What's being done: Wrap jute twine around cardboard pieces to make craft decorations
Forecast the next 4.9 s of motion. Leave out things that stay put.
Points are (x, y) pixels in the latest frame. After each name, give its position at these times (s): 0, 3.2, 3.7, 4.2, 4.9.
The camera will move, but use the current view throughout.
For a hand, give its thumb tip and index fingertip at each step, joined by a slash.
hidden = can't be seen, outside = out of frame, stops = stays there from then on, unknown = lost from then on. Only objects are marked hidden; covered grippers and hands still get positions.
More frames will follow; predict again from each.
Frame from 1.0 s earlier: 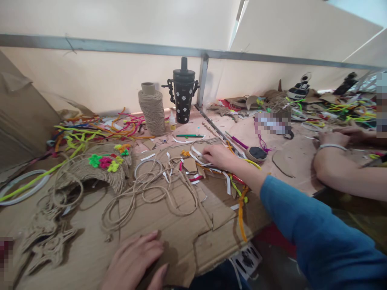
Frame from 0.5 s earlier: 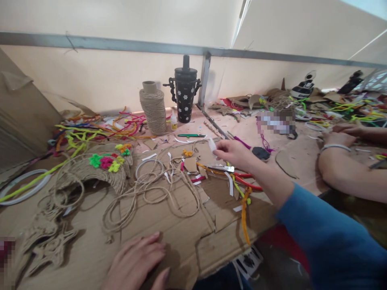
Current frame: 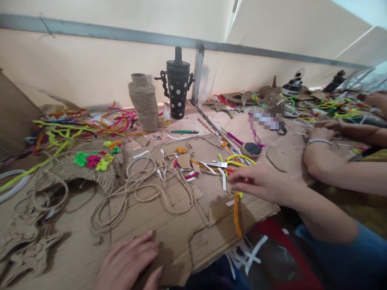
pink pipe cleaner: (190, 176) (190, 176) (189, 179) (218, 198) (218, 198)
right hand: (231, 185)/(229, 188) (203, 202)/(200, 196) (201, 186)/(201, 191) (200, 172)/(206, 171) (191, 167)/(188, 162)

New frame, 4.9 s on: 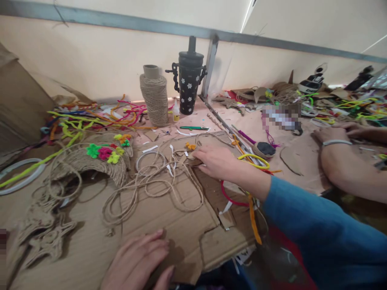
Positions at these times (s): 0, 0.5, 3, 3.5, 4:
small twisted orange pipe cleaner: (190, 147) (190, 147) (186, 144) (196, 138) (199, 176)
right hand: (200, 165)/(196, 159) (197, 156)/(196, 156) (191, 142)/(187, 142) (199, 141)/(197, 141) (204, 150)/(204, 155)

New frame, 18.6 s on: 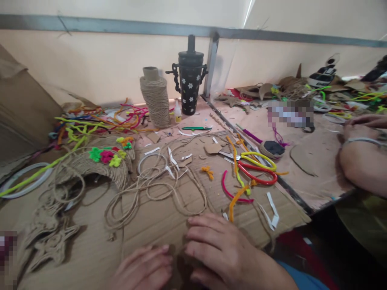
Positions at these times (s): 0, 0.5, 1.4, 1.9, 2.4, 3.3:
loose jute twine: (156, 190) (156, 190) (156, 190) (156, 190) (146, 186) (141, 193)
twine-wrapped crescent with flowers: (98, 164) (98, 164) (98, 164) (98, 164) (98, 164) (89, 163)
right hand: (188, 274)/(185, 257) (190, 266)/(186, 257) (184, 210)/(186, 204) (177, 190)/(180, 192) (155, 167)/(153, 170) (114, 162)/(121, 160)

